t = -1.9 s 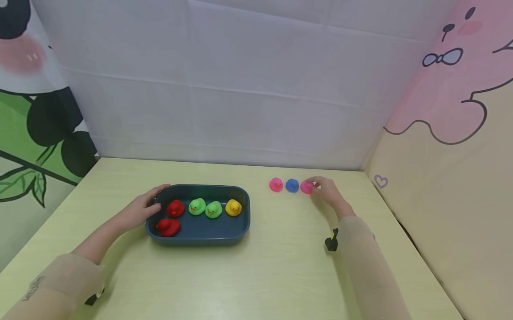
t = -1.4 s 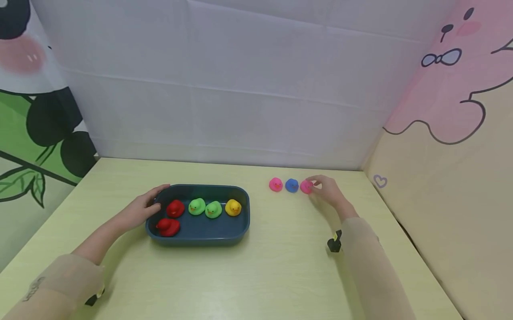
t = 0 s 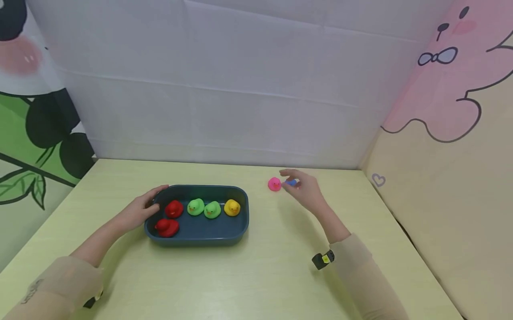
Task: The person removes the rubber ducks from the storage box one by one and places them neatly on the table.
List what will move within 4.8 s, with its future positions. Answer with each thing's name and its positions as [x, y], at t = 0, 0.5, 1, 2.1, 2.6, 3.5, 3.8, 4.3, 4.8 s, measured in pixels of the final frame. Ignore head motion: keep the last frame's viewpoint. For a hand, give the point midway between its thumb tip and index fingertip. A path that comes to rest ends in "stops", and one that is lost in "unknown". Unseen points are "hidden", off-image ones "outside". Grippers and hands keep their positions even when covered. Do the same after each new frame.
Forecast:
right hand: [274, 179] [259, 185] [244, 195] [230, 202] [226, 203] [223, 206] [224, 207] [225, 205] [226, 200]

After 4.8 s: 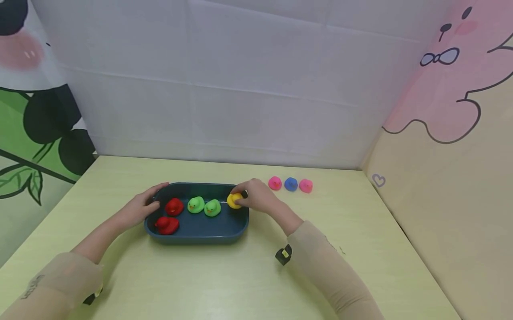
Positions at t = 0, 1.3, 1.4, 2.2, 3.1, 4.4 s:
yellow rubber duck: [235, 201] [257, 176] [259, 175] [288, 164] [320, 162] [330, 172]
right hand: [227, 198] [248, 175] [250, 174] [280, 163] [312, 161] [322, 172]

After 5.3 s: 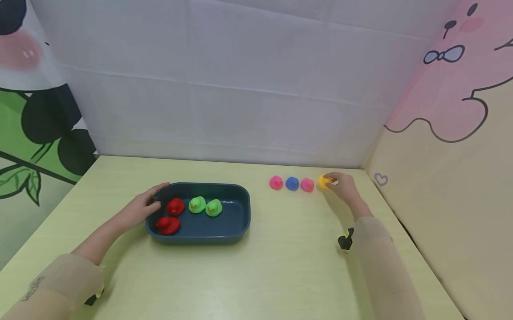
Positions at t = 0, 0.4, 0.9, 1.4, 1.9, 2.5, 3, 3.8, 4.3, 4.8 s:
right hand: [317, 180] [316, 183] [315, 183] [316, 180] [314, 178] [310, 177] [302, 176] [280, 179] [264, 184] [242, 193]

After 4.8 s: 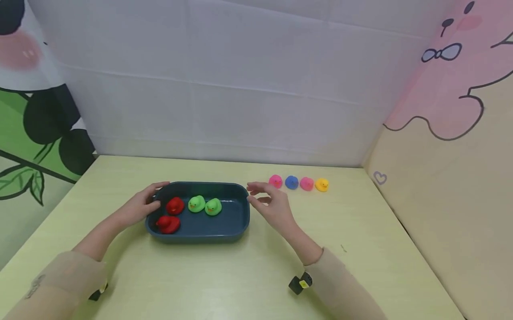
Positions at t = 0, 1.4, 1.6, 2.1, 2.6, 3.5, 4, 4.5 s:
green rubber duck: [213, 207] [213, 207] [213, 207] [213, 207] [213, 208] [215, 210] [217, 206] [224, 202]
right hand: [241, 192] [210, 195] [210, 194] [206, 199] [204, 206] [205, 206] [208, 203] [215, 199]

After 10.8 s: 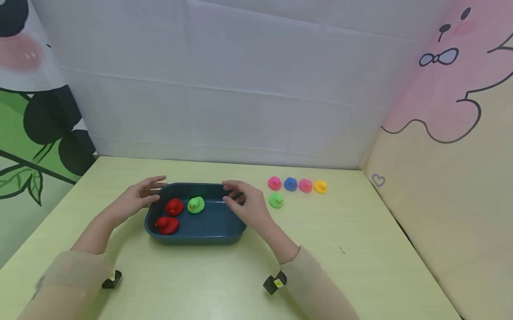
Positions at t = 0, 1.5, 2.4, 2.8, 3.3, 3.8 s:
right hand: [217, 191] [187, 203] [188, 206] [189, 208] [190, 209] [194, 208]

